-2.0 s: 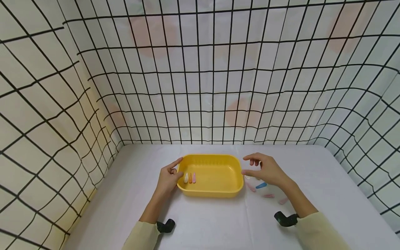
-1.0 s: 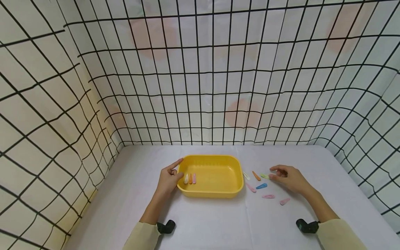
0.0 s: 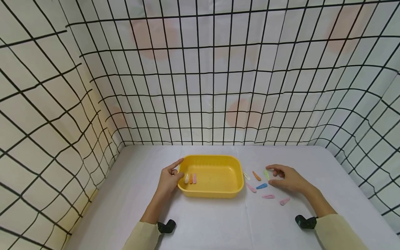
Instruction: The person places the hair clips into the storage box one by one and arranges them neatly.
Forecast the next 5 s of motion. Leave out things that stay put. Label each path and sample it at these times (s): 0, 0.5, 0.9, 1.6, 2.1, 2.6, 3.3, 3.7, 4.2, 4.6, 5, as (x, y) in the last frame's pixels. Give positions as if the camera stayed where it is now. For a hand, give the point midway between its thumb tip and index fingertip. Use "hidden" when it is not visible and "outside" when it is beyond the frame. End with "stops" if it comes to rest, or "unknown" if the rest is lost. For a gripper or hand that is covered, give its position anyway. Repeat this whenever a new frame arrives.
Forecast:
light green hair clip: (267, 175) (267, 175) (267, 176) (269, 177) (266, 173) (257, 168) (235, 166) (223, 168) (214, 170) (207, 173) (203, 173)
right hand: (269, 175) (268, 176) (269, 177) (270, 177) (268, 173) (258, 168) (237, 167) (225, 169) (215, 170) (209, 173) (205, 174)

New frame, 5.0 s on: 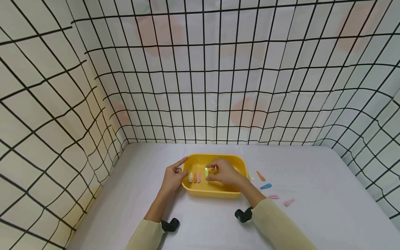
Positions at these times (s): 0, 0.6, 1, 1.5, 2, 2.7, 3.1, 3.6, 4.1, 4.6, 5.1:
right hand: (208, 173) (205, 174) (205, 177) (204, 178) (204, 178) (216, 174) (231, 169) (255, 170) (275, 180) (288, 192) (292, 201)

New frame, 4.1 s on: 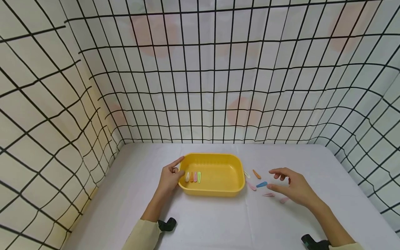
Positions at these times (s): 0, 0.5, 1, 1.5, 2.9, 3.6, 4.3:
pink hair clip: (284, 200) (284, 200) (285, 200) (285, 199) (284, 199) (282, 195) (268, 174)
right hand: (270, 178) (283, 189) (287, 199) (287, 200) (285, 198) (283, 194) (269, 175)

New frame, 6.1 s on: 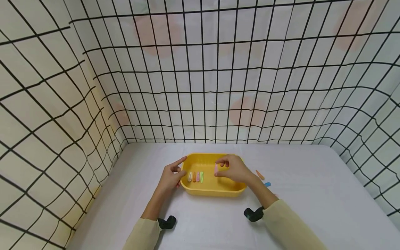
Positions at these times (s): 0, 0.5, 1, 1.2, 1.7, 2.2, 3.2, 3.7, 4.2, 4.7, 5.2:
pink hair clip: (216, 169) (210, 173) (207, 176) stops
right hand: (218, 169) (212, 173) (208, 176) (208, 176) (207, 178) (207, 178) (216, 170) (237, 164) (259, 165) (267, 170) (265, 173)

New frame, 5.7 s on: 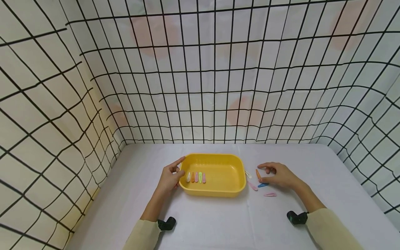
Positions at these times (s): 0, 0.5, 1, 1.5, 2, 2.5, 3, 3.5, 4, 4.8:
orange hair clip: (258, 174) (258, 174) (260, 175) (260, 172) (254, 166) (242, 162) (226, 165) (215, 171) (210, 173) (208, 177)
right hand: (260, 173) (259, 174) (261, 174) (261, 171) (255, 166) (244, 163) (228, 166) (218, 171) (213, 173) (210, 177)

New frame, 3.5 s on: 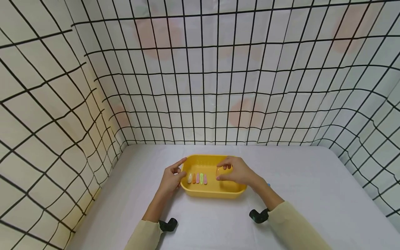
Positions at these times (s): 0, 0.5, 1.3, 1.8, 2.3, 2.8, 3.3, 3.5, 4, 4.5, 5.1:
orange hair clip: (217, 172) (212, 174) (209, 178) stops
right hand: (219, 173) (214, 174) (212, 179) (211, 179) (211, 178) (215, 171) (227, 168) (234, 169) (253, 169) (267, 176) (271, 182)

